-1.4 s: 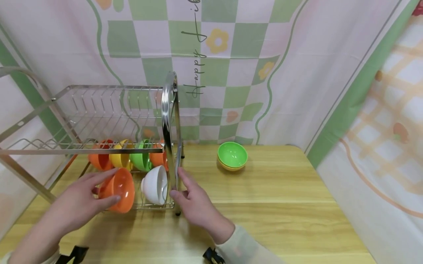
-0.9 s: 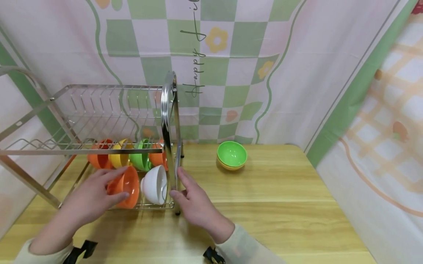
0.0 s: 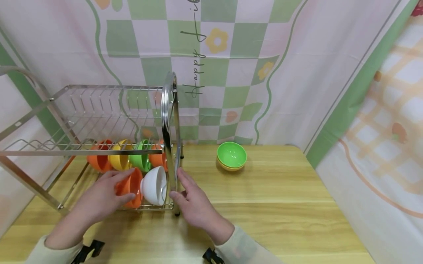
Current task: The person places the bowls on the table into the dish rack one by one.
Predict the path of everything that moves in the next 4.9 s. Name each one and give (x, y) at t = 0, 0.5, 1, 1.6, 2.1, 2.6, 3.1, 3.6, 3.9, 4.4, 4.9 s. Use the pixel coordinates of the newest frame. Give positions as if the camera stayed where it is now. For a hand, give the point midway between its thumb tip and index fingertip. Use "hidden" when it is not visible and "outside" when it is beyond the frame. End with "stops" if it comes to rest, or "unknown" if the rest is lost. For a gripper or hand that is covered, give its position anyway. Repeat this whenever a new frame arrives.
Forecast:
green plastic bowl: (231, 155) (231, 155) (231, 155) (231, 155) (231, 155) (231, 155) (231, 155) (231, 155) (231, 155) (236, 157) (239, 160)
left hand: (146, 182) (147, 181) (148, 180) (147, 174) (159, 175) (177, 178) (181, 182) stops
right hand: (183, 179) (183, 179) (183, 179) (182, 179) (184, 180) (217, 166) (260, 139) (259, 138) (252, 145) (257, 154) (258, 151)

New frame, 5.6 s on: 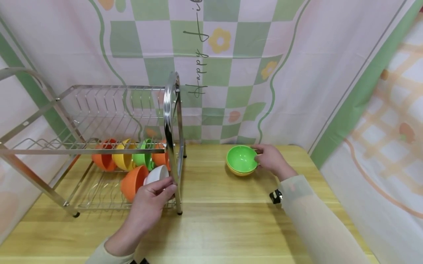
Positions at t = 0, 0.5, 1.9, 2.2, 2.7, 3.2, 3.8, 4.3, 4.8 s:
green plastic bowl: (242, 159) (245, 156) (237, 179) (232, 190) (223, 203) (217, 207) (210, 214) (178, 232) (156, 228)
left hand: (185, 182) (185, 182) (187, 183) (188, 201) (207, 198) (210, 200) (203, 205) (177, 216) (153, 214)
right hand: (263, 153) (268, 151) (259, 171) (254, 179) (244, 190) (238, 193) (232, 197) (215, 182) (182, 172)

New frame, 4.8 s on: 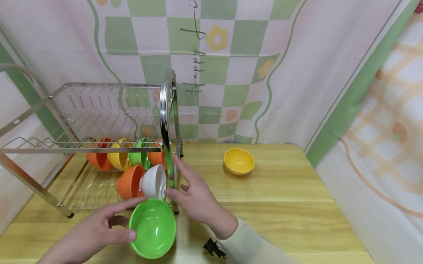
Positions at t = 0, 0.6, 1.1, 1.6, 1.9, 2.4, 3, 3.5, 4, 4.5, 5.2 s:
green plastic bowl: (153, 228) (147, 227) (109, 204) (88, 190) (85, 188) (94, 186) (103, 186) (107, 186) stops
left hand: (149, 214) (145, 215) (107, 197) (89, 182) (89, 179) (103, 176) (115, 179) (119, 179) (124, 177) (122, 175) (165, 178)
right hand: (178, 172) (174, 176) (177, 174) (177, 181) (179, 183) (180, 183) (180, 183) (180, 183) (180, 183) (180, 183) (208, 167)

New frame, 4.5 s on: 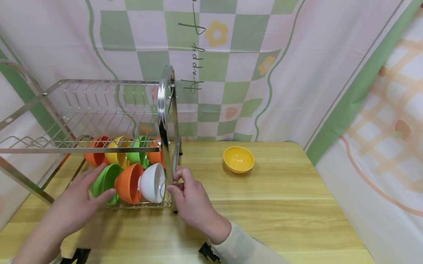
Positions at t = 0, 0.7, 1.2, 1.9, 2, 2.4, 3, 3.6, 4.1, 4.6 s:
left hand: (120, 175) (164, 178) (170, 177) (180, 178) stops
right hand: (179, 183) (208, 166) (245, 153) (279, 145) (278, 146) (270, 153) (261, 156) (260, 160) (263, 160) (266, 162)

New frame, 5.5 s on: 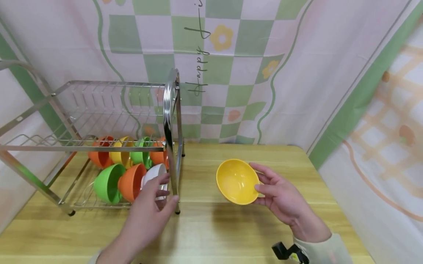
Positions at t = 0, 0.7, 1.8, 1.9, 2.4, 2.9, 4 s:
yellow plastic bowl: (238, 182) (228, 197) (218, 205) (216, 206) (198, 220) (158, 235) (87, 209)
left hand: (184, 185) (216, 194) (208, 197) (207, 197) (190, 204) (155, 214) (82, 197)
right hand: (260, 176) (251, 187) (241, 196) (240, 196) (230, 191) (206, 174) (182, 180)

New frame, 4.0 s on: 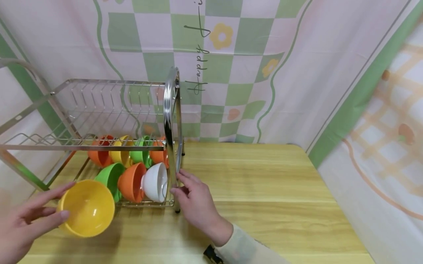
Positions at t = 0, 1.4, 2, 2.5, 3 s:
yellow plastic bowl: (87, 208) (84, 181) (88, 181) stops
left hand: (82, 196) (96, 180) (98, 176) stops

